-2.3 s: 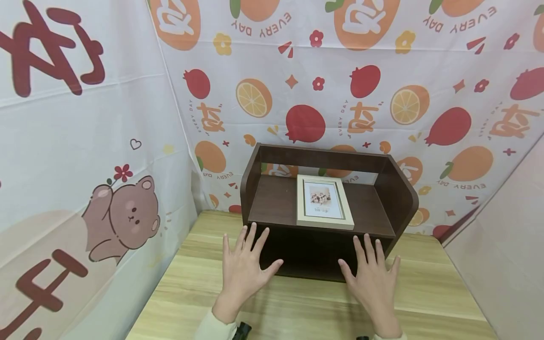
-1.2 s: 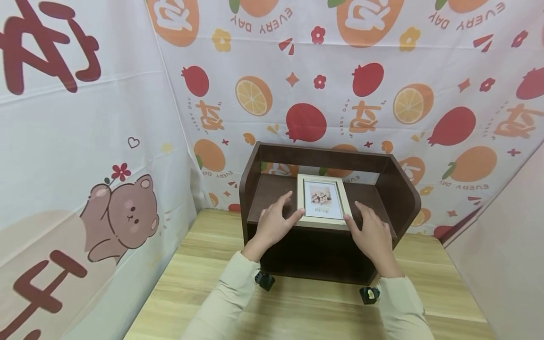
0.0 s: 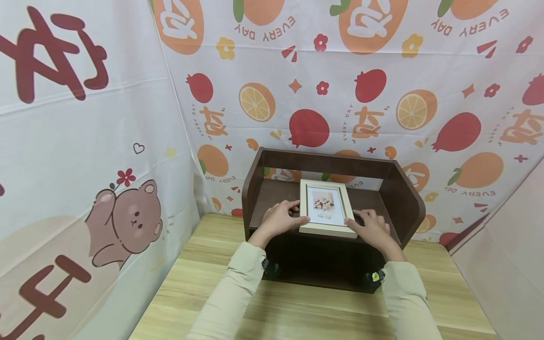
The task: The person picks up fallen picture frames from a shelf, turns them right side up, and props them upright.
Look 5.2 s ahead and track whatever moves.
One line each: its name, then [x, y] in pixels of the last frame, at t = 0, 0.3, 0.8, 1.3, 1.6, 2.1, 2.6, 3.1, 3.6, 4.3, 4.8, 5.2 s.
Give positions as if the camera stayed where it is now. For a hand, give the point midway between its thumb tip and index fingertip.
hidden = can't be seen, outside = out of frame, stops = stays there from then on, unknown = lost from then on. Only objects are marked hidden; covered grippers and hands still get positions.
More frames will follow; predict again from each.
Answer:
cream wooden picture frame: [326, 207] [326, 207] [327, 205] [327, 204] [328, 202] [327, 196] [327, 192] [329, 191] [331, 191] [334, 195] stops
left hand: [291, 210] [291, 212] [290, 212] [289, 211] [289, 211] [288, 207] [287, 206] [287, 207] [287, 206] [288, 212] [288, 217] [289, 221]

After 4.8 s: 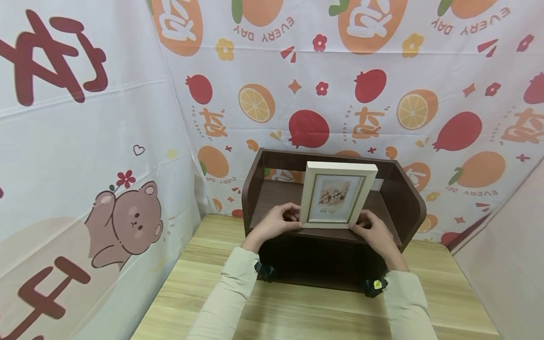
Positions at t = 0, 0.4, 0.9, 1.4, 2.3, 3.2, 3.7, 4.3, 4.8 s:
cream wooden picture frame: [335, 195] [336, 196] [336, 194] [336, 194] [336, 193] [335, 193] [338, 194] [346, 196] [355, 197]
left hand: [289, 218] [290, 222] [290, 225] [292, 228] [292, 226] [293, 222] [298, 224] [309, 230] [326, 232]
right hand: [338, 220] [338, 219] [338, 219] [337, 219] [330, 182] [300, 172] [309, 173] [322, 176] [339, 178]

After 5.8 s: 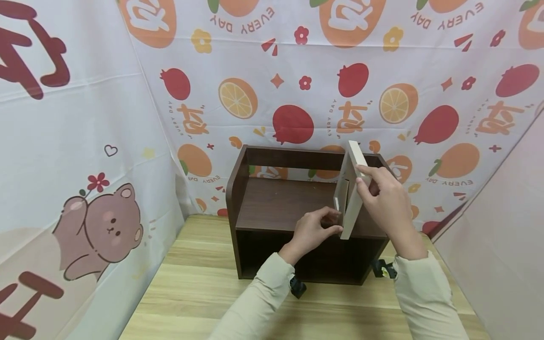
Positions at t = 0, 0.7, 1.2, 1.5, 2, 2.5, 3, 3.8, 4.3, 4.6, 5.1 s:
cream wooden picture frame: [350, 189] [352, 188] [348, 188] [343, 189] [338, 189] [339, 190] [336, 190] [332, 190] stops
left hand: [329, 223] [334, 216] [313, 214] [306, 214] [302, 217] [303, 215] [297, 209] [293, 202] [292, 202] [288, 203] [302, 214]
right hand: [345, 173] [351, 173] [340, 174] [329, 176] [319, 179] [321, 180] [313, 176] [304, 170] stops

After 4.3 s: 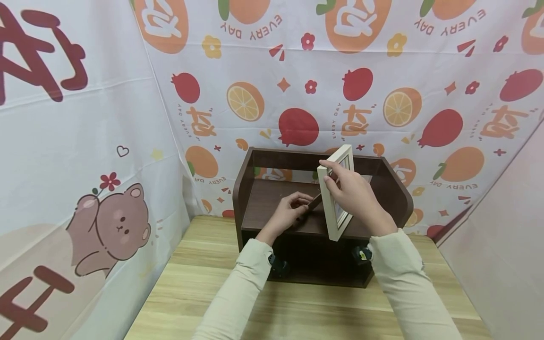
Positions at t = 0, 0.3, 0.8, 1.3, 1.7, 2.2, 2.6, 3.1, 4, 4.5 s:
cream wooden picture frame: [337, 192] [337, 191] [336, 192] [337, 192] [337, 192] [336, 192] [335, 192] [330, 194] [326, 192] [326, 192]
left hand: [297, 203] [293, 204] [307, 214] [315, 215] [317, 214] [311, 213] [304, 211] [293, 209] [285, 202] [284, 202]
right hand: [307, 170] [307, 170] [310, 172] [310, 173] [310, 173] [313, 165] [315, 160] [332, 156] [342, 159] [343, 159]

